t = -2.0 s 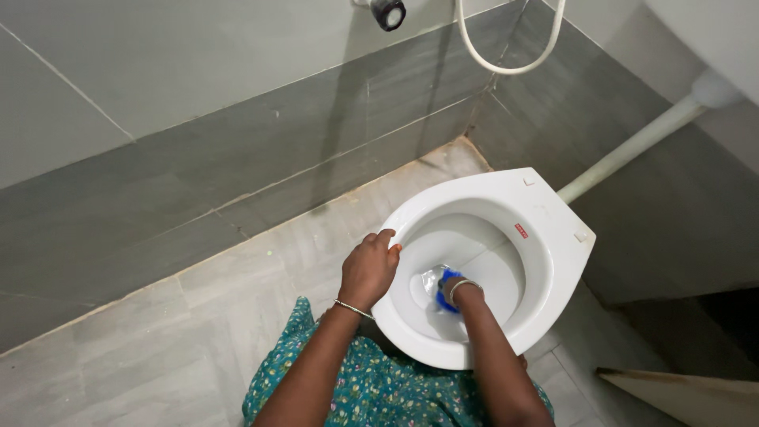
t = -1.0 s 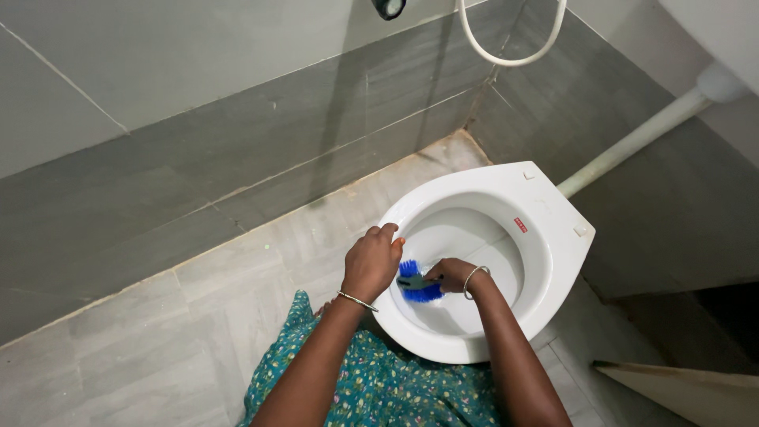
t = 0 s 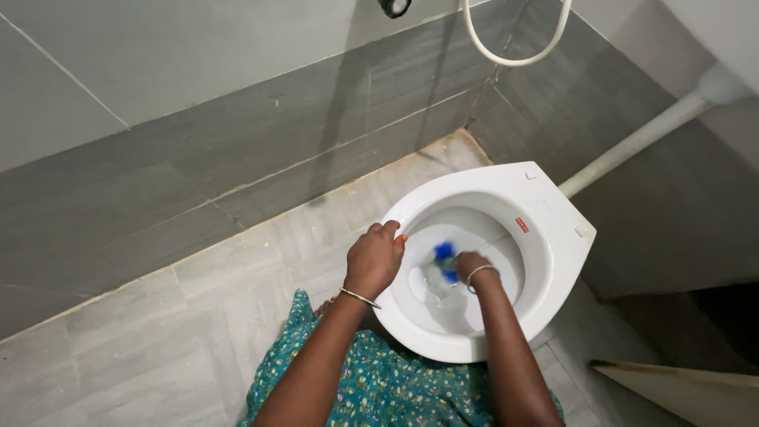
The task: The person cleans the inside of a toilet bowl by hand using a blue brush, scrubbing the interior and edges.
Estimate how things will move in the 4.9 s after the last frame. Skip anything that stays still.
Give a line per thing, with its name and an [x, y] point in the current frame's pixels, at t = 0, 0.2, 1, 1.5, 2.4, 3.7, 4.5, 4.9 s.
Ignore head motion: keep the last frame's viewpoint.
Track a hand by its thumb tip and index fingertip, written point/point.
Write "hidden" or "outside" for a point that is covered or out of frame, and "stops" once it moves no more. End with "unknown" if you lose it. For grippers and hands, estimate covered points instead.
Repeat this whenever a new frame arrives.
green toilet brush with blue bristles: [447, 263] [496, 235] [463, 258] [458, 261] [419, 287] [441, 307] [492, 213] [453, 218]
left hand: [403, 238]/[396, 231] [409, 240]/[400, 231] [416, 243]/[405, 236] [415, 244]/[404, 238] [419, 249]/[407, 241] [413, 231]/[404, 221] [405, 221]/[395, 212] [406, 222]/[397, 215]
right hand: [464, 269]/[459, 268] [490, 258]/[496, 256] [466, 273]/[472, 270] [467, 271]/[468, 271] [449, 292]/[428, 287] [485, 327]/[458, 308] [489, 253]/[486, 226] [467, 256]/[460, 231]

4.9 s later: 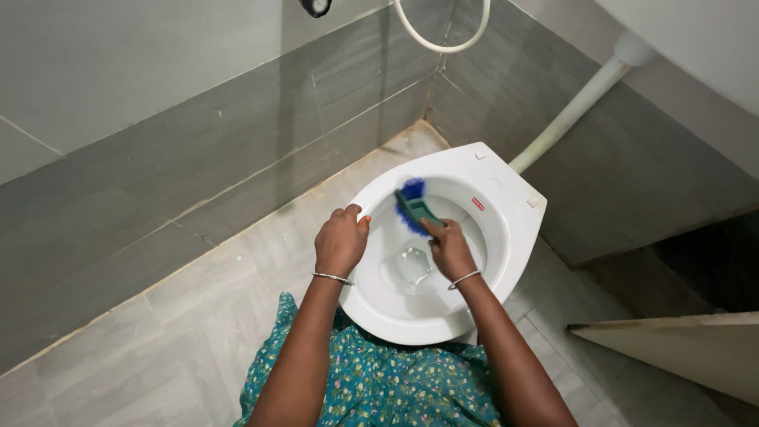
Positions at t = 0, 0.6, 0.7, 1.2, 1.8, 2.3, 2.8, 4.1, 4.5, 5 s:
green toilet brush with blue bristles: [415, 209] [391, 251] [388, 269] [408, 268] [520, 178] [488, 156] [405, 178] [542, 223] [504, 169] [544, 205]
left hand: [366, 218]/[357, 212] [370, 221]/[361, 214] [371, 220]/[362, 215] [370, 221]/[361, 216] [384, 230]/[370, 226] [378, 231]/[366, 229] [367, 216]/[354, 201] [394, 221]/[385, 214] [390, 222]/[381, 215] [386, 223]/[376, 216]
right hand: [433, 243]/[424, 220] [419, 264]/[400, 248] [415, 275]/[395, 266] [429, 275]/[417, 271] [523, 211]/[526, 189] [490, 185]/[489, 166] [430, 216]/[408, 191] [566, 270]/[547, 233] [523, 214]/[508, 182] [570, 242]/[552, 215]

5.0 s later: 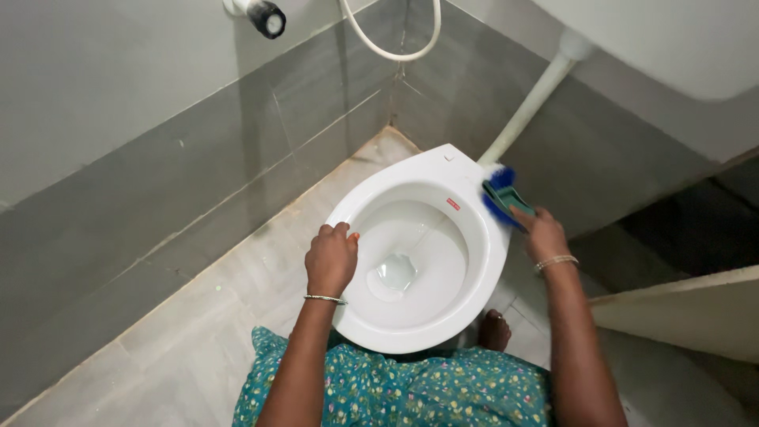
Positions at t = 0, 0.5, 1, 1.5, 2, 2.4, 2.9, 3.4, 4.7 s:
green toilet brush with blue bristles: [505, 198] [467, 168] [460, 156] [492, 203] [505, 183] [519, 216] [490, 191] [502, 231] [527, 198]
left hand: [355, 235]/[345, 228] [365, 238]/[356, 233] [365, 239]/[354, 237] [364, 238]/[354, 238] [367, 240]/[357, 238] [372, 240]/[360, 239] [370, 242]/[358, 241] stops
right hand: [533, 230]/[514, 207] [497, 202]/[478, 177] [482, 187]/[467, 165] [521, 240]/[509, 214] [521, 210]/[523, 190] [548, 253]/[530, 224] [512, 227]/[495, 203] [516, 243]/[517, 243] [545, 232]/[535, 207]

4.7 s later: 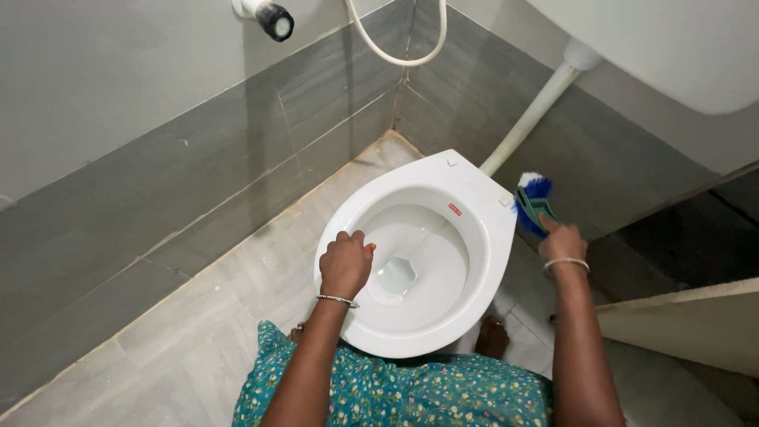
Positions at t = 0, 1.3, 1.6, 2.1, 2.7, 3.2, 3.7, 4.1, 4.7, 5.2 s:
green toilet brush with blue bristles: [534, 205] [406, 272] [402, 277] [406, 261] [501, 144] [537, 168] [513, 195] [484, 198] [494, 218] [490, 203]
left hand: [373, 247]/[360, 244] [332, 229]/[327, 226] [341, 231]/[334, 227] [338, 229]/[331, 225] [359, 239]/[348, 234] [362, 239]/[351, 234] [368, 241]/[356, 236] [371, 244]/[359, 240] stops
right hand: [551, 239]/[541, 215] [440, 272]/[416, 269] [420, 282]/[416, 281] [433, 263]/[413, 263] [521, 191]/[509, 160] [561, 213]/[553, 181] [531, 233]/[530, 207] [512, 236]/[500, 208] [522, 247]/[507, 223] [514, 239]/[507, 218]

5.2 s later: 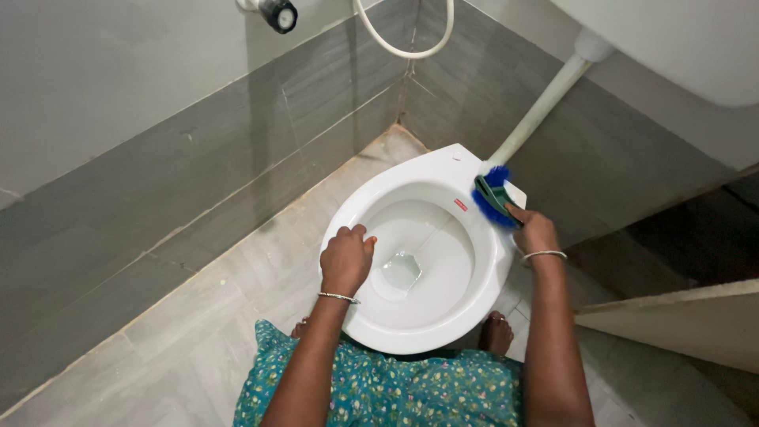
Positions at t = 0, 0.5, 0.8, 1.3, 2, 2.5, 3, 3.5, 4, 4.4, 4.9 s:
green toilet brush with blue bristles: [496, 197] [510, 224] [483, 193] [389, 195] [456, 188] [435, 219] [424, 207] [458, 192] [404, 230] [410, 214] [366, 223]
left hand: [374, 240]/[362, 236] [380, 243]/[368, 241] [383, 246]/[372, 244] [380, 240]/[371, 236] [376, 240]/[365, 238] [395, 245]/[384, 244] [466, 273]/[447, 242] [478, 272]/[462, 245] [444, 248]/[448, 251] [423, 246]/[422, 246] [346, 239]/[341, 248]
right hand: [521, 234]/[513, 212] [544, 241]/[528, 223] [517, 223]/[504, 196] [425, 234]/[400, 209] [486, 222]/[468, 195] [463, 229]/[448, 217] [447, 240]/[444, 211] [473, 227]/[481, 197] [437, 256]/[429, 227] [461, 250]/[463, 225] [473, 239]/[479, 217]

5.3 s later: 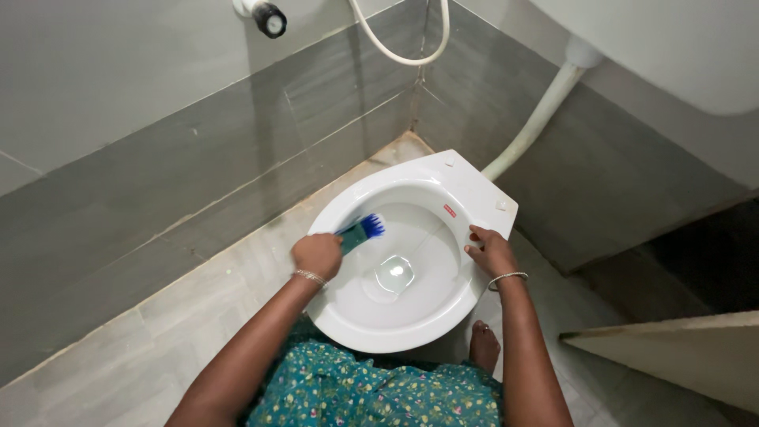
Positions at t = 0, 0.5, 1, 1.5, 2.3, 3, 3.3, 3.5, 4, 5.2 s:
green toilet brush with blue bristles: [357, 234] [356, 278] [403, 286] [410, 302] [435, 253] [429, 244] [448, 270] [440, 251] [398, 229] [411, 211]
left hand: [339, 239]/[332, 251] [332, 277]/[333, 281] [393, 293]/[387, 294] [396, 297]/[377, 309] [418, 267]/[414, 266] [416, 255]/[412, 267] [433, 276]/[424, 291] [426, 261]/[422, 280] [385, 239]/[378, 249] [409, 274]/[401, 268]
right hand: [467, 249]/[473, 227] [467, 247]/[471, 226] [466, 246]/[466, 227] [465, 244]/[465, 226] [466, 240]/[465, 228] [470, 234]/[465, 224] [470, 235]/[464, 224] [472, 235]/[466, 225] [470, 234]/[464, 223] [400, 232]/[425, 203]

